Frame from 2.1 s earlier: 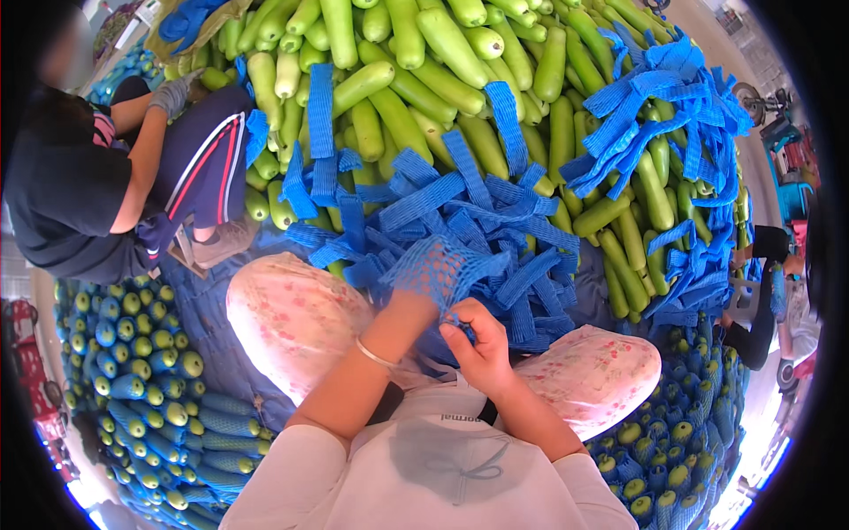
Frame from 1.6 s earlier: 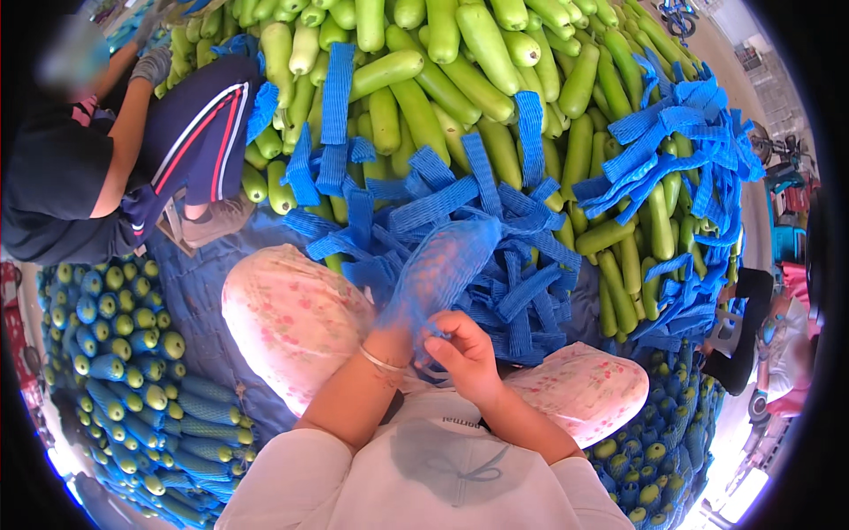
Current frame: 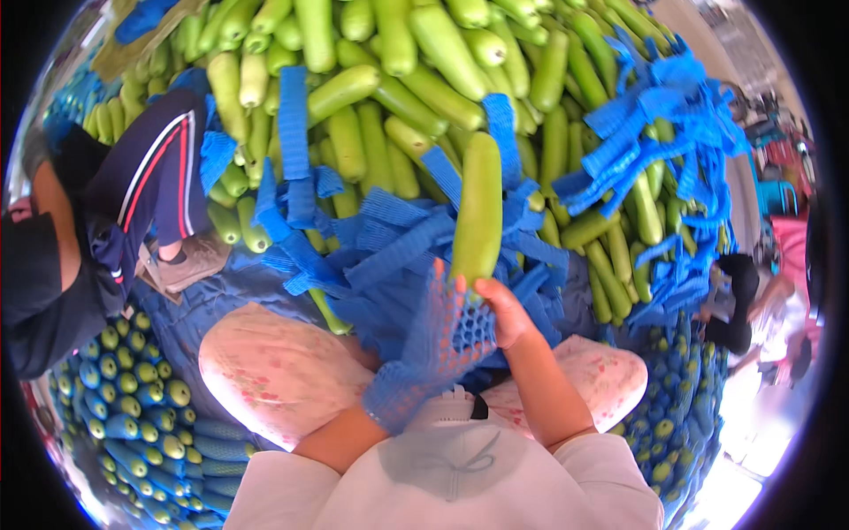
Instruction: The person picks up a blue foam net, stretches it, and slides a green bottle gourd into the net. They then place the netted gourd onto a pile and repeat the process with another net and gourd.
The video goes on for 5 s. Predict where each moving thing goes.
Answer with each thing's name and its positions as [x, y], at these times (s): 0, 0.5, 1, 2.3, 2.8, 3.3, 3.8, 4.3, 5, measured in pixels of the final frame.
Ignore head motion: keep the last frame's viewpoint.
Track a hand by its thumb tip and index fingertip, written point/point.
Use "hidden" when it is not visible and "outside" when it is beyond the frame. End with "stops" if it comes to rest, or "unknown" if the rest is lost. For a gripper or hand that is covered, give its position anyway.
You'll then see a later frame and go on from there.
blue foam net: [431, 351] [418, 350] [418, 336] [413, 324] [442, 297] [513, 360] [528, 412] [538, 414] hidden
green bottle gourd: [478, 209] [508, 310] [486, 304] [437, 314] [450, 304] [528, 363] [558, 424] [549, 417] hidden
left hand: [488, 338]/[457, 274] [455, 320]/[459, 309] [448, 317]/[465, 295] [418, 332]/[422, 312] [441, 330]/[434, 312] [487, 332]/[484, 295] [518, 349]/[522, 329] [448, 328]/[449, 271] [433, 331]/[442, 289]
right hand: [479, 277]/[454, 275] [466, 319]/[446, 327] [479, 312]/[499, 305] [457, 270]/[457, 273] [461, 266]/[469, 264] [545, 360]/[495, 324] [579, 434]/[503, 399] [530, 437]/[550, 416] [528, 367]/[535, 345]

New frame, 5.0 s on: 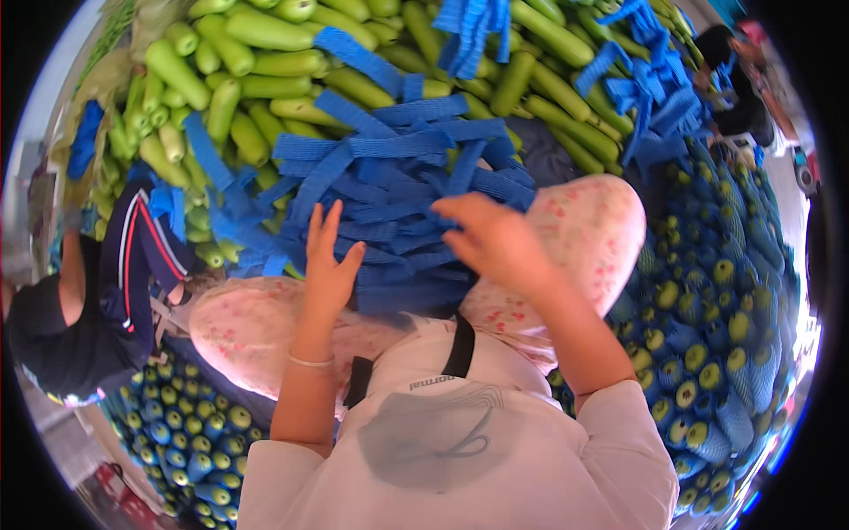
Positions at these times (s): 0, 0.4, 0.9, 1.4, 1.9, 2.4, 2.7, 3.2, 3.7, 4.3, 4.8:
blue foam net: hidden [418, 268] [395, 250] [374, 248] [400, 183] [397, 213] [365, 208] [349, 236] [334, 258] [359, 247] [362, 268]
green bottle gourd: [550, 33] [550, 33] [550, 33] [550, 33] [550, 33] [550, 33] [550, 33] [550, 33] [550, 33] [547, 33] [466, 162]
left hand: [354, 246]/[337, 204] [354, 244]/[359, 223] [392, 257]/[389, 248] [454, 293]/[465, 252] [357, 225]/[362, 193] [374, 232]/[377, 215] [362, 225]/[364, 212] [307, 206]/[326, 182] [329, 189]/[346, 163] [374, 177]/[369, 168] [404, 204]/[396, 173]
right hand: [468, 242]/[458, 213] [431, 259]/[427, 252] [376, 280]/[376, 204] [398, 245]/[401, 233] [401, 251]/[409, 243] [361, 291]/[363, 278] [346, 283]/[349, 280] [334, 328]/[339, 319] [412, 179]/[409, 175] [539, 45]/[545, 20] [468, 195]/[437, 167]

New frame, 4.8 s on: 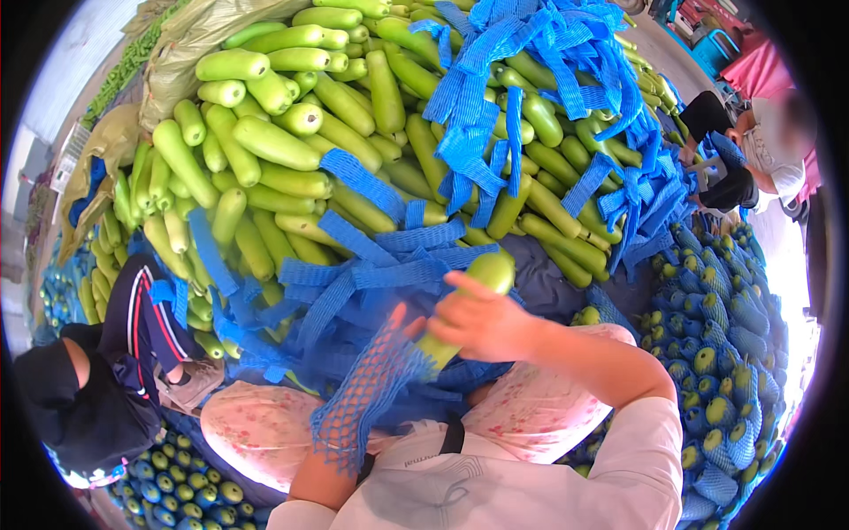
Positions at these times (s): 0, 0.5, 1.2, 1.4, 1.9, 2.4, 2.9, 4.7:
blue foam net: [367, 395] [358, 427] [412, 385] [425, 371] [623, 397] [566, 405] hidden hidden
green bottle gourd: [464, 311] [365, 343] [409, 389] [424, 372] [624, 389] [563, 403] hidden hidden
left hand: [407, 345]/[399, 310] [367, 388]/[355, 361] [400, 443]/[397, 408] [428, 460]/[420, 411] [298, 384]/[295, 353] [331, 388]/[309, 349] [364, 387]/[347, 351] [384, 390]/[383, 364]
right hand: [464, 335]/[439, 316] [384, 415]/[368, 394] [424, 316]/[439, 293] [448, 345]/[419, 341] [615, 411]/[619, 376] [574, 407]/[589, 385] [424, 363]/[409, 341] [397, 392]/[395, 383]

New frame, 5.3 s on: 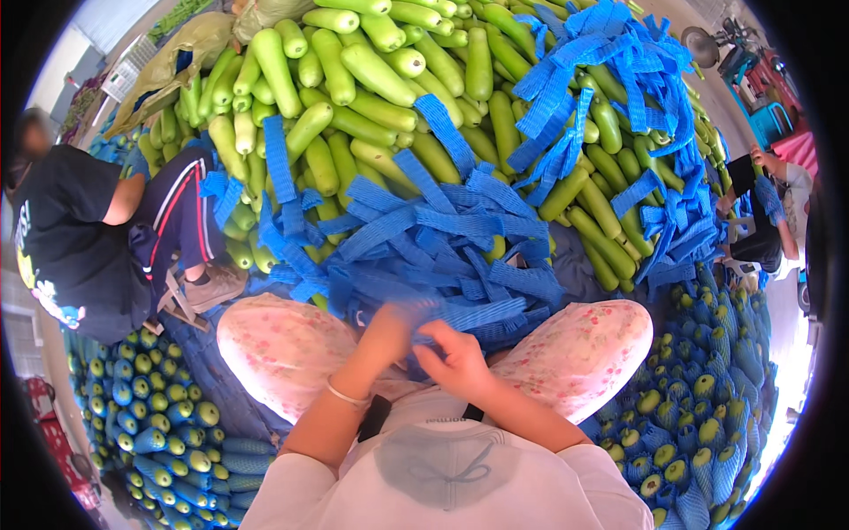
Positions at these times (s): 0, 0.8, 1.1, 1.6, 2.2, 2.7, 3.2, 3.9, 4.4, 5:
blue foam net: [451, 315] [419, 297] [398, 289] [418, 321] [416, 301] [406, 315] [411, 352] [428, 332] [449, 305] [645, 358]
green bottle gourd: [381, 110] [381, 110] [381, 110] [381, 110] [389, 114] [389, 160] [473, 220] [449, 308] [453, 307] [667, 338]
left hand: [422, 319]/[430, 302] [432, 277]/[448, 262] [416, 257]/[429, 231] [439, 266]/[439, 240] [432, 247]/[426, 226] [410, 271]/[407, 258] [480, 320]/[442, 255] [443, 314]/[452, 300] [429, 366]/[427, 320] [343, 322]/[368, 273]
right hand: [421, 346]/[421, 334] [398, 365]/[396, 356] [392, 364]/[388, 356] [423, 201]/[425, 203] [413, 122]/[436, 127] [456, 201]/[442, 208] [476, 277]/[459, 257] [456, 273]/[461, 269] [492, 258]/[506, 243] [631, 383]/[633, 340]

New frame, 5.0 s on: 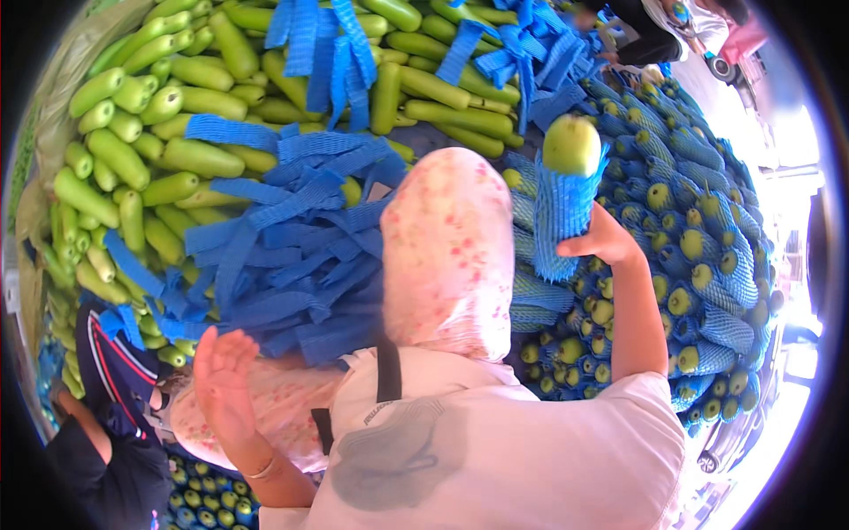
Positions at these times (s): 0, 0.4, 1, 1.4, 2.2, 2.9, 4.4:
blue foam net: [564, 219] [527, 263] hidden hidden hidden hidden hidden
green bottle gourd: [566, 192] [524, 262] hidden hidden hidden hidden hidden
blue foam net: hidden hidden hidden [324, 308] [315, 294] [324, 254] [258, 315]
left hand: [212, 391]/[216, 326] [217, 359]/[218, 315] [283, 317]/[244, 288] [294, 321]/[290, 303] [267, 335]/[274, 342] [293, 306]/[293, 281] [221, 299]/[216, 260]
right hand: [560, 257]/[540, 205] [538, 289]/[541, 258] [350, 281]/[326, 254] [321, 305]/[308, 296] [338, 283]/[328, 273] [339, 314]/[339, 306] [292, 405]/[283, 398]

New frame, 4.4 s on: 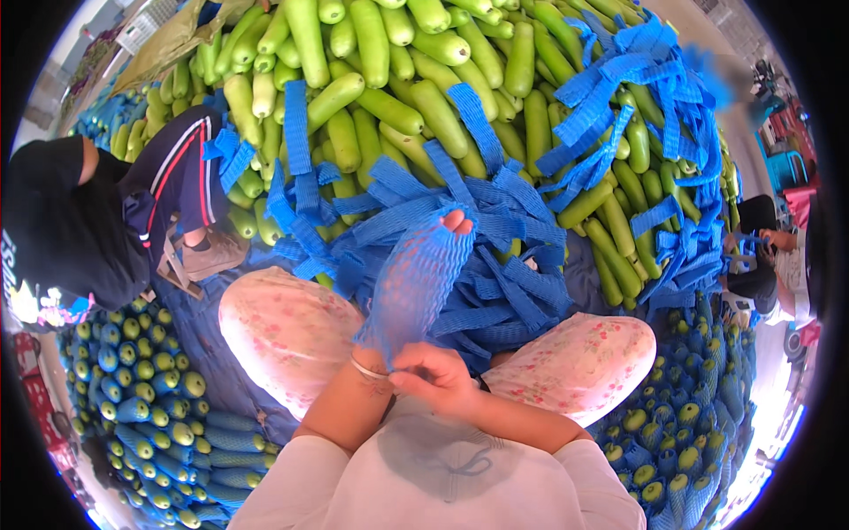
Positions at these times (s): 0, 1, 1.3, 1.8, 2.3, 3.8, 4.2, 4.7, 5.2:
blue foam net: [418, 285] [422, 308] [432, 304] [416, 316] [451, 328] [613, 396] hidden hidden hidden
green bottle gourd: [440, 117] [442, 116] [451, 153] [470, 246] [474, 317] [611, 393] hidden hidden hidden
left hand: [416, 251]/[438, 218] [425, 243]/[422, 225] [450, 254]/[435, 226] [465, 276]/[458, 238] [457, 336]/[475, 323] [392, 292]/[395, 251] [436, 306]/[430, 265] [454, 320]/[459, 311] [437, 324]/[434, 322]
right hand: [395, 379]/[395, 369] [448, 156]/[471, 132] [464, 170]/[454, 174] [477, 304]/[474, 303] [509, 270]/[510, 269] [616, 378]/[637, 358] [463, 326]/[455, 305] [482, 322]/[478, 300] [485, 324]/[472, 292]

